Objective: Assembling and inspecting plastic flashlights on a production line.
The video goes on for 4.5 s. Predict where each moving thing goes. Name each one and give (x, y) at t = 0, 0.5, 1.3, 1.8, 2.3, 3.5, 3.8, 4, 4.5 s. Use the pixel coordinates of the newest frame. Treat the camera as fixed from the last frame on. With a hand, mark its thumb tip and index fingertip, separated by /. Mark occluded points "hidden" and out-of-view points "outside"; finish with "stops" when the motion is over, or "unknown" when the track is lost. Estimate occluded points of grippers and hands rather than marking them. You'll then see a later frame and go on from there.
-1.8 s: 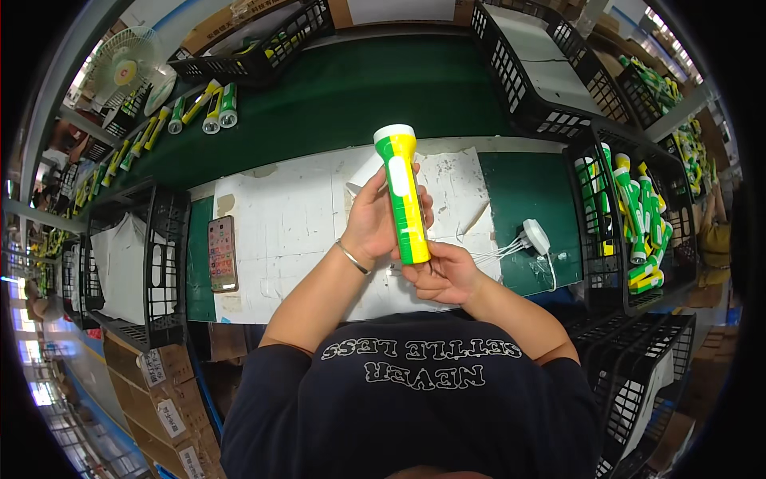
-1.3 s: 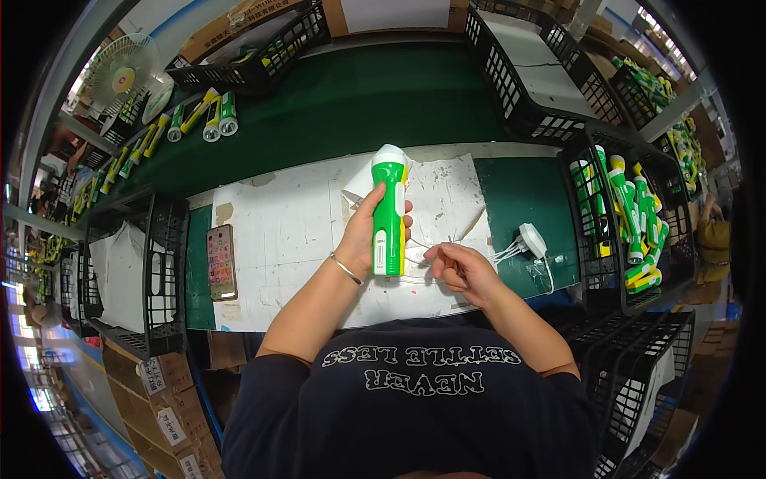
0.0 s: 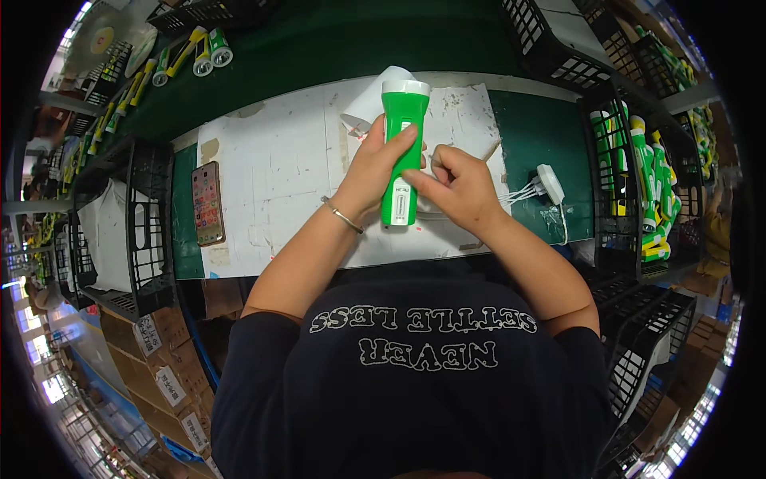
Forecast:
green and yellow flashlight: (403, 153) (418, 160) (383, 143) (408, 141) (391, 134) (656, 187) (661, 170) hidden hidden
green and yellow flashlight: (219, 47) (219, 47) (219, 47) (219, 47) (219, 47) (234, 36) (223, 41) (296, 25) (378, 112)
white multi-head charging cable: (515, 195) (515, 195) (455, 186) (464, 191) (462, 201) stops
left hand: (407, 123)/(413, 116) (385, 192)/(390, 153) (391, 181)/(372, 144) (400, 176)/(386, 132) (426, 174)/(407, 127) (259, 52)/(245, 42) (222, 44)/(214, 29) (256, 22)/outside (361, 98)/(391, 105)
right hand: (414, 174)/(449, 180) (457, 180)/(445, 125) (423, 152)/(424, 153) (431, 152)/(433, 158) (413, 192)/(419, 139) (653, 185)/(653, 192) (660, 166)/(663, 166) (555, 126)/(547, 111) (387, 174)/(395, 174)

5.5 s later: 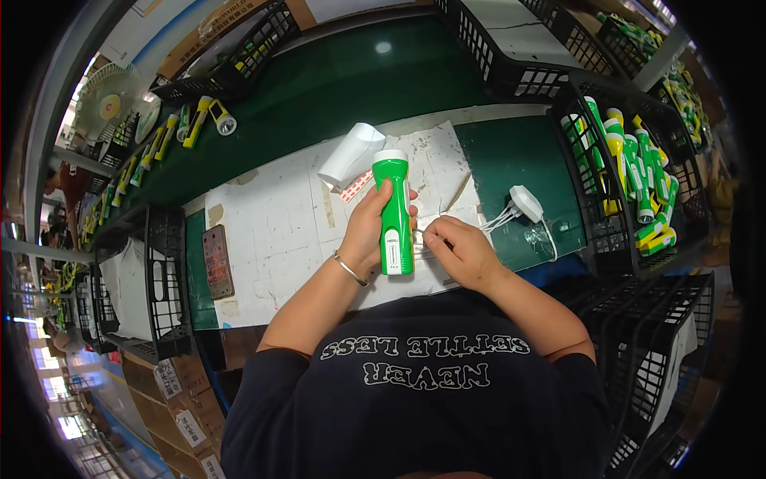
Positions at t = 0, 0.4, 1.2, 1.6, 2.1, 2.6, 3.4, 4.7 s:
green and yellow flashlight: (394, 213) (372, 249) (348, 256) (338, 217) (319, 206) (336, 190) (351, 189) (625, 147)
green and yellow flashlight: (221, 116) (221, 116) (221, 116) (221, 116) (221, 116) (221, 116) (221, 116) (236, 109)
white multi-head charging cable: (493, 223) (493, 223) (493, 223) (493, 223) (422, 241) (418, 246) (427, 235) (479, 221)
thin metal pin: (420, 231) hidden hidden hidden hidden hidden (410, 183) hidden
left hand: (384, 181)/(403, 187) (378, 206)/(387, 194) (375, 223)/(375, 207) (351, 249)/(352, 221) (346, 239)/(334, 213) (365, 222)/(346, 196) (377, 222)/(354, 187) (272, 120)/(254, 101)
right hand: (429, 242)/(430, 242) (407, 258)/(414, 254) (402, 233)/(431, 237) (415, 229)/(401, 179) (383, 211)/(386, 195) (388, 217)/(393, 206) (396, 197)/(402, 202) (628, 175)/(640, 187)

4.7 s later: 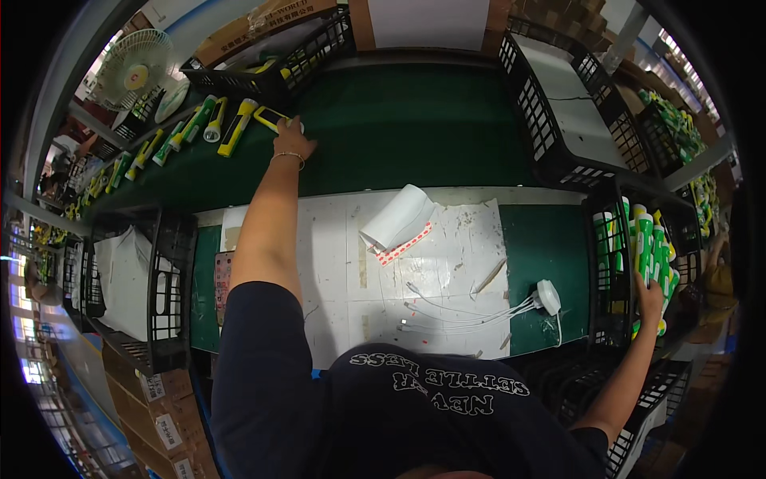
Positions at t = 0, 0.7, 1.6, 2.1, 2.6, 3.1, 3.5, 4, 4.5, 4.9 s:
green and yellow flashlight: (276, 121) (423, 268) (424, 317) (419, 309) (422, 324) (400, 311) (381, 305) (405, 296) (380, 295) (367, 292)
white multi-head charging cable: (461, 317) (461, 317) (461, 317) (461, 317) (461, 317) (461, 317) (448, 300) (463, 301) (481, 303) (491, 305)
left hand: (311, 142)/(296, 115) (400, 219)/(427, 228) (426, 263)/(438, 262) (412, 254)/(432, 255) (423, 318)/(427, 273) (390, 330)/(383, 296) (388, 320)/(377, 289) (413, 309)/(402, 278) (420, 300)/(406, 266) (422, 303)/(409, 266)
right hand: (639, 274)/(646, 283) (459, 298)/(453, 295) (442, 323)/(445, 318) (419, 314)/(448, 320) (447, 307)/(446, 265) (432, 301)/(429, 259) (424, 278)/(430, 270) (441, 283)/(440, 275) (457, 277)/(458, 277) (466, 278)/(467, 279)

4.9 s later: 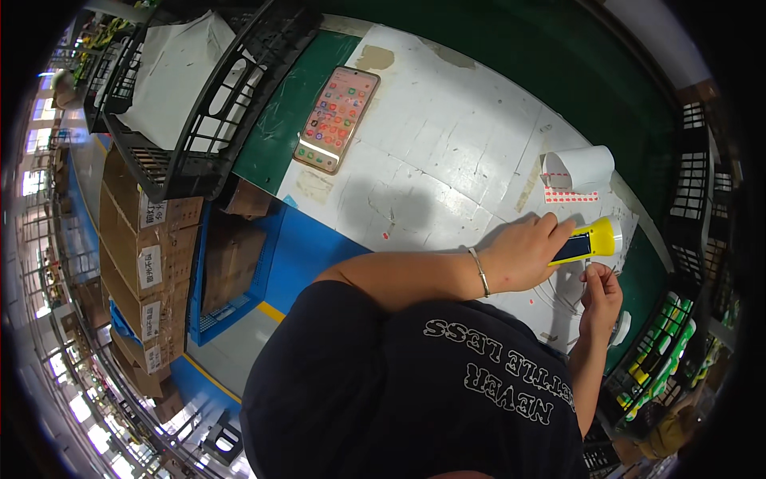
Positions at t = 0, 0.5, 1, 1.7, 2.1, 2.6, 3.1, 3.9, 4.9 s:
green and yellow flashlight: (576, 245) (577, 254) (576, 255) (570, 250) (572, 252) (572, 263) (588, 271) (582, 290) (557, 301)
left hand: (549, 266)/(567, 225) (550, 271)/(571, 230) (551, 274)/(571, 232) (548, 273)/(569, 231) (550, 277)/(573, 237) (548, 292)/(570, 249) (538, 274)/(550, 242) (554, 317)/(574, 277) (553, 334)/(562, 302)
right hand: (591, 269)/(588, 269) (593, 270)/(590, 273) (600, 266)/(593, 263) (584, 273)/(577, 277) (581, 273)/(571, 276) (609, 285)/(616, 251) (621, 302)/(625, 274) (612, 292)/(612, 274) (621, 279)/(606, 272)

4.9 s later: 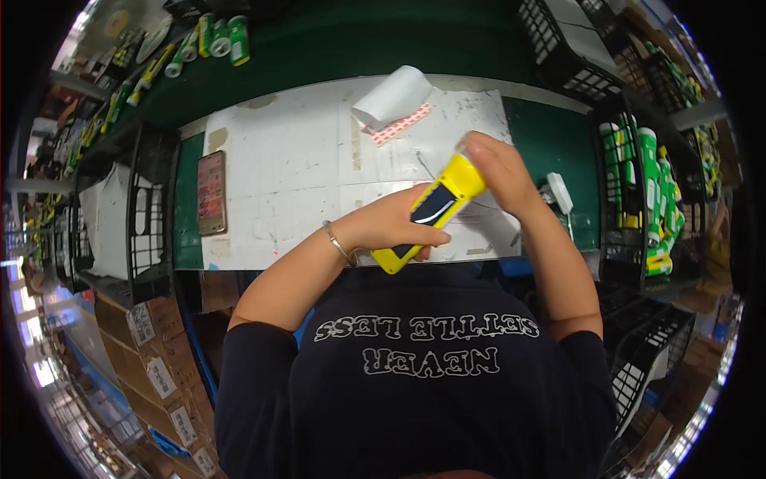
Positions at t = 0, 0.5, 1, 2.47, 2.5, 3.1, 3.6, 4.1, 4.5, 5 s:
green and yellow flashlight: (433, 211) (666, 185) (666, 200) hidden hidden hidden hidden hidden hidden hidden
green and yellow flashlight: (238, 40) (238, 40) hidden (344, 59) (349, 69) (412, 137) (418, 162) (427, 165) (407, 162) (407, 167)
smartphone with pink screen: hidden (212, 185) (261, 178) stops
thin metal pin: hidden hidden hidden hidden hidden hidden (469, 193) (470, 175) (470, 160) (471, 140)
left hand: (443, 240)/(446, 209) (234, 204)/(188, 182) (252, 163)/(211, 151) (325, 66)/(363, 59) (332, 75)/(368, 65) (393, 103)/(425, 115) (405, 125)/(426, 137) (424, 127)/(437, 129) (381, 106)/(419, 115) (419, 139)/(419, 135)
right hand: (484, 146)/(476, 154) (692, 229)/(688, 228) (671, 240)/(670, 242) (543, 160)/(546, 150) (531, 159)/(534, 149) (475, 193)/(478, 183) (464, 207)/(465, 202) (442, 195)/(451, 194) (418, 254)/(439, 244) (449, 151)/(474, 169)

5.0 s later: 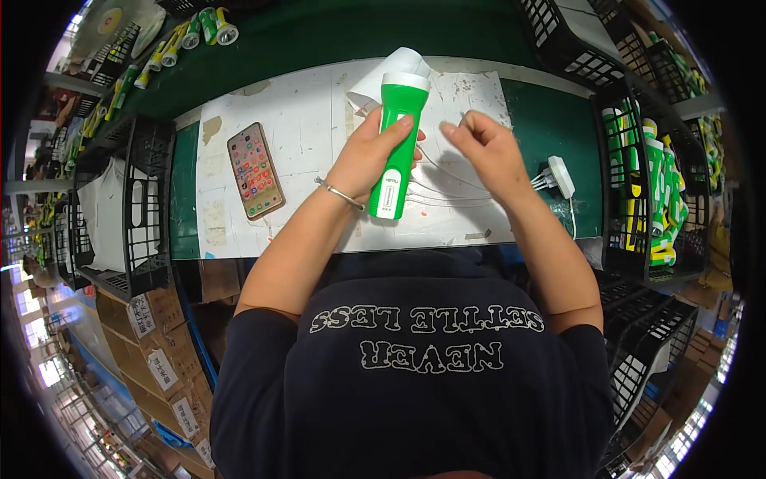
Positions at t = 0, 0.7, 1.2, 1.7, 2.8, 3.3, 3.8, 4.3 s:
green and yellow flashlight: (396, 147) (408, 160) (381, 145) (414, 138) (421, 141) (662, 98) (664, 190) (667, 196)
green and yellow flashlight: (225, 26) (225, 26) (225, 26) (225, 26) (225, 26) (225, 26) (241, 15) (256, 16)
thin metal pin: (464, 120) hidden hidden (458, 135) hidden hidden hidden hidden
left hand: (410, 119)/(411, 116) (367, 203)/(365, 164) (393, 180)/(372, 140) (414, 177)/(396, 130) (451, 190)/(439, 135) (349, 67)/(316, 43) (282, 30)/(255, 16) (265, 45)/(274, 26)
right hand: (442, 132)/(469, 149) (464, 173)/(451, 119) (423, 148)/(429, 136) (441, 148)/(440, 149) (430, 191)/(437, 140) (643, 150)/(645, 133) (652, 197)/(656, 219) (663, 195)/(665, 207)

